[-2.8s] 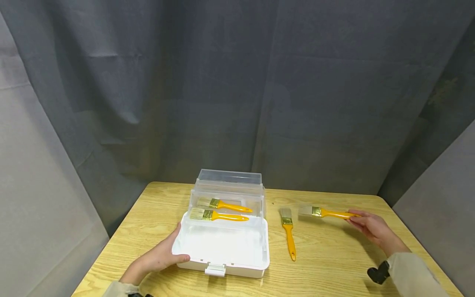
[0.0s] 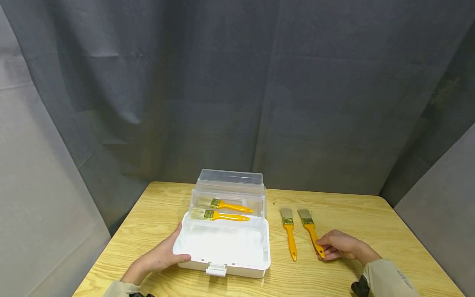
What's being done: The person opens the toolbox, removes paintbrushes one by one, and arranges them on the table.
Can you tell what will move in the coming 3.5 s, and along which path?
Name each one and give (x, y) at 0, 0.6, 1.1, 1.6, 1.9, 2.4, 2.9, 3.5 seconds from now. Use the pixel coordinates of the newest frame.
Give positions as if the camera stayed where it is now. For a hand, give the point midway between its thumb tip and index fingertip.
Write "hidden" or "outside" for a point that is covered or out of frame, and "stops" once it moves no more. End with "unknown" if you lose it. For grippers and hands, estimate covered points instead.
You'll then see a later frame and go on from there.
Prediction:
right hand: (323, 242) (322, 242) (322, 241) (315, 230) (301, 220) (281, 209) (268, 203) unknown

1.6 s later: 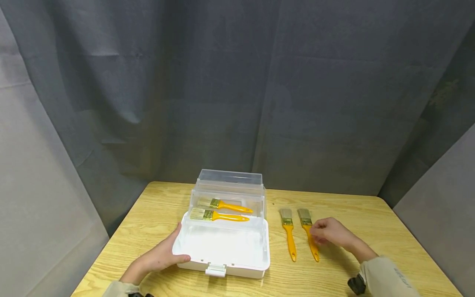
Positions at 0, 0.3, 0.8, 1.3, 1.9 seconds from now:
right hand: (314, 230) (300, 220) (281, 209) (267, 203) unknown

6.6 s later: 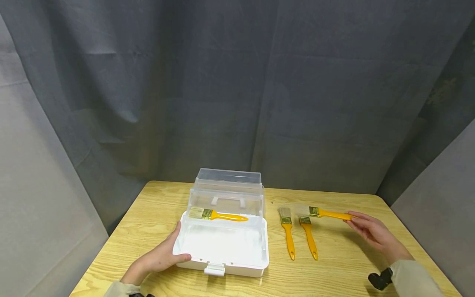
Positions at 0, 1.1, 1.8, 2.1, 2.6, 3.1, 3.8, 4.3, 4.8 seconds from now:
yellow-handled paintbrush: (326, 214) (340, 220) (335, 229) (332, 230) (329, 230) (327, 230) stops
right hand: (355, 214) (363, 225) (349, 238) (346, 240) (340, 241) (337, 241) (338, 244) (338, 240) (312, 222)

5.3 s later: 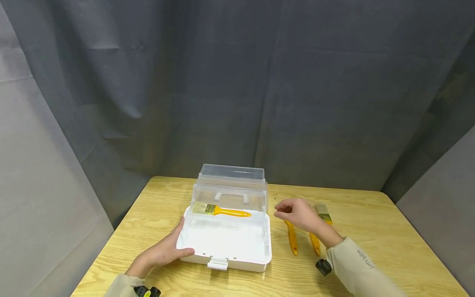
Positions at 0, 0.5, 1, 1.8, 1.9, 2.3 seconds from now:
right hand: (280, 211) (260, 210) (250, 210) (246, 209) (246, 208) unknown

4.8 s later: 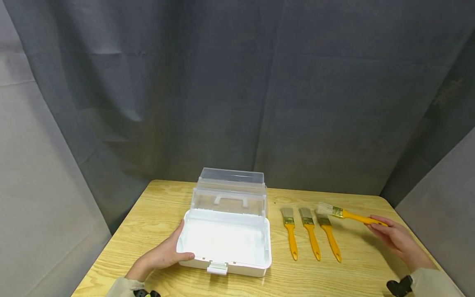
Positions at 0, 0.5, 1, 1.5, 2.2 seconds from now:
yellow-handled paintbrush: (350, 215) (363, 220) (364, 227) (358, 232) (352, 233)
right hand: (375, 217) (385, 225) (380, 234) (371, 242) (360, 244)

